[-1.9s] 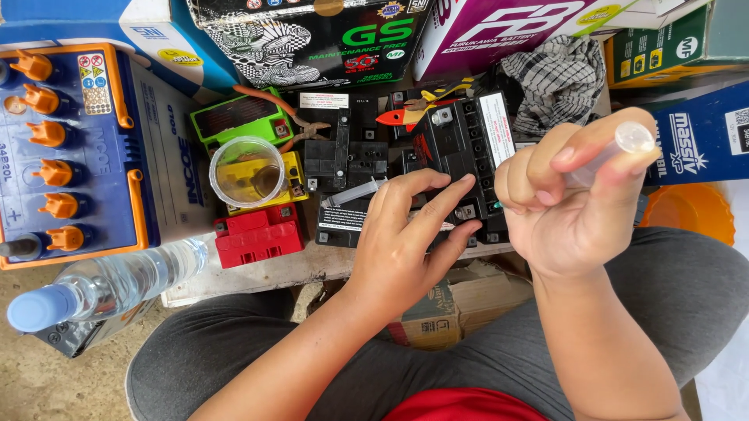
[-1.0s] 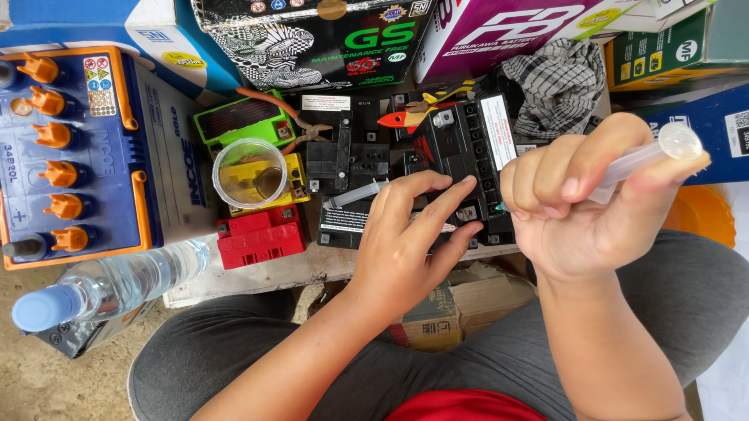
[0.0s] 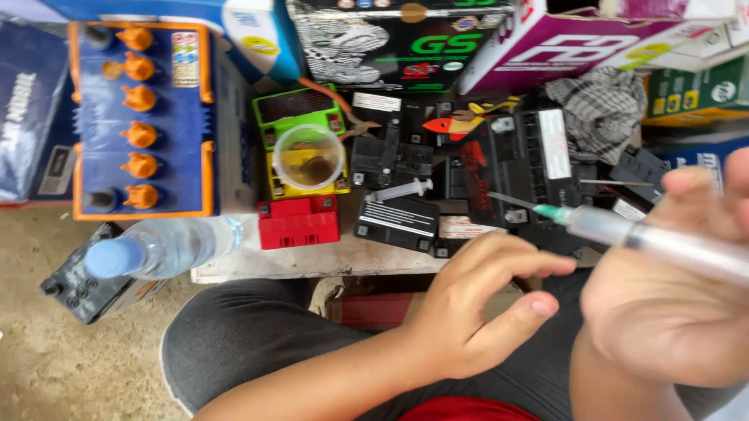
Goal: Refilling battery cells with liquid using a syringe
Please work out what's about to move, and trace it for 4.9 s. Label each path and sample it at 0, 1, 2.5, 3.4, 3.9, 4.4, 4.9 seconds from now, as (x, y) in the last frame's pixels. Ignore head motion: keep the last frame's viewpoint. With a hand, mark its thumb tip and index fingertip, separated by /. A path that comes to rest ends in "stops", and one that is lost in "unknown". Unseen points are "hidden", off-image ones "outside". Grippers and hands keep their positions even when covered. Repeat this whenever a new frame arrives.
large clear syringe with green needle hub: hidden (417, 203) (698, 219) (747, 182) (715, 176) (688, 188) (707, 209)
left hand: (545, 301)/(557, 267) (358, 173)/(392, 185) (548, 299)/(542, 292) (546, 232)/(560, 184) (539, 226)/(565, 190) stops

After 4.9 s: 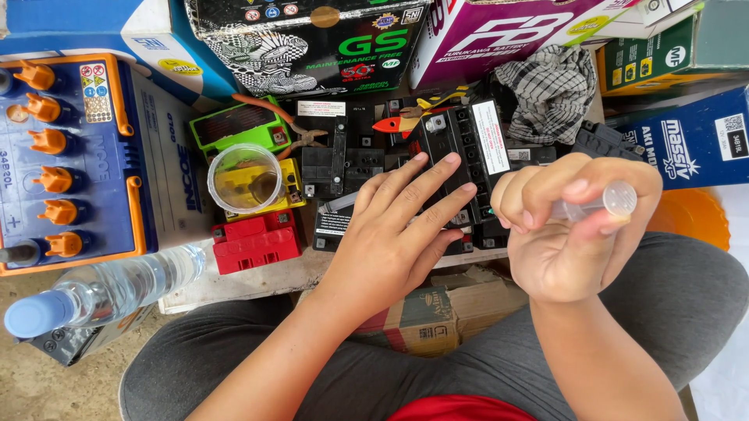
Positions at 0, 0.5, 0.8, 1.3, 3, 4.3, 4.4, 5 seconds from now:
large clear syringe with green needle hub: (568, 207) (568, 204) (563, 204) (560, 195) hidden (332, 208) (331, 207) (423, 229)
left hand: (457, 230)/(470, 189) (458, 229)/(470, 188) (459, 230)/(469, 190) (461, 229)/(470, 188) (487, 323)/(491, 288) (274, 186)/(325, 199) (276, 185)/(327, 198) (351, 220)/(415, 250)
right hand: (610, 214)/(577, 194) (619, 207)/(581, 191) (607, 208)/(574, 193) (601, 195)/(563, 184) unknown

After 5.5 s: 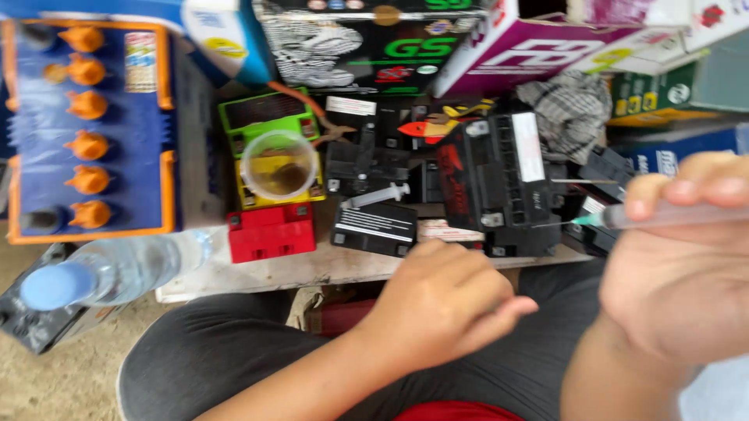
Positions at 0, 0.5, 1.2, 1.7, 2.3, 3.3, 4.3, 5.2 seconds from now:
large clear syringe with green needle hub: (691, 214) (704, 197) (648, 183) (618, 187) (628, 190) (678, 183) (595, 255) (390, 205)
left hand: (532, 303)/(494, 301) (501, 240)/(518, 212) (503, 236)/(518, 208) (502, 234)/(510, 194) (502, 234)/(508, 194) (502, 234)/(510, 193) (501, 306)/(520, 254) (325, 170)/(372, 179)
right hand: outside/(719, 203) outside/(746, 151) (708, 183)/(648, 162) (655, 183)/(598, 176) (674, 183)/(614, 189) outside/(638, 209) (695, 300)/(690, 256) (466, 231)/(400, 184)

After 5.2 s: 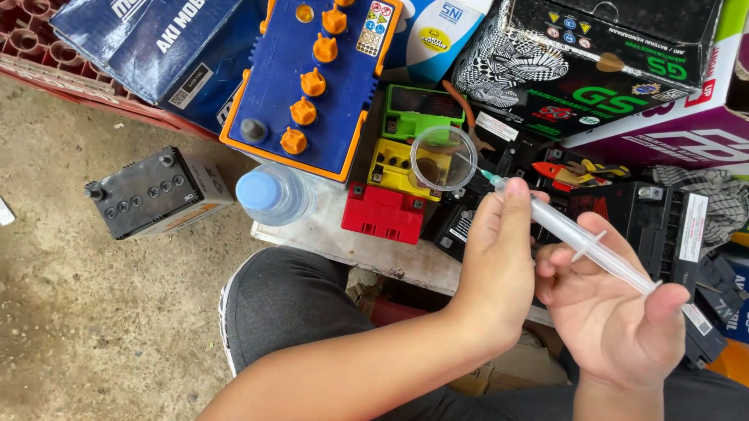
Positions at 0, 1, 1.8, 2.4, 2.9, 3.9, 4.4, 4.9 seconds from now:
large clear syringe with green needle hub: (573, 236) (540, 220) outside outside outside outside outside outside
left hand: (515, 181)/(546, 205) (502, 193)/(535, 207) (692, 400)/(668, 392) (657, 312)/(696, 287) (655, 308)/(695, 281) (659, 307)/(694, 278) stops
right hand: (682, 291)/(588, 220) (603, 247)/(568, 222) outside outside outside outside outside outside

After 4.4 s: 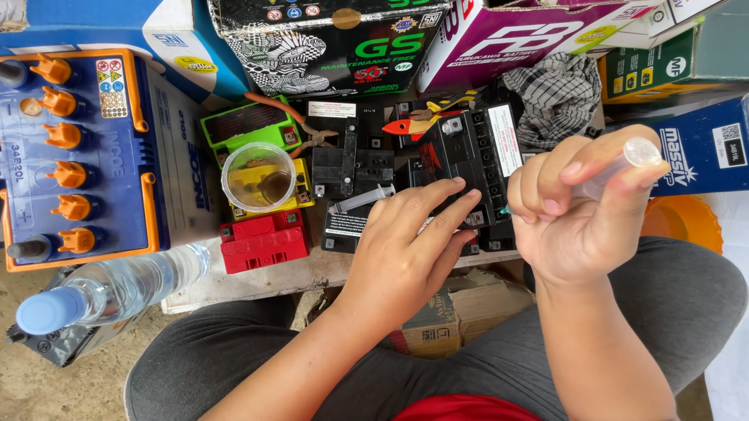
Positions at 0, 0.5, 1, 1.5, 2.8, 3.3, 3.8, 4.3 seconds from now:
large clear syringe with green needle hub: (589, 184) (607, 178) (649, 196) (417, 254) (333, 213) (617, 203) (675, 215) (631, 211)
left hand: (471, 229)/(474, 193) (470, 229)/(473, 196) (490, 270)/(490, 244) (349, 264)/(403, 204) (299, 196)/(329, 226) (472, 303)/(456, 308) (488, 247)/(487, 208) (481, 239)/(484, 203)
right hand: (651, 170)/(578, 178) (684, 164)/(586, 182) (731, 200)/(677, 173) (465, 290)/(477, 257) (375, 248)/(359, 189) (728, 268)/(666, 186) (746, 213)/(729, 187) (684, 205)/(662, 180)

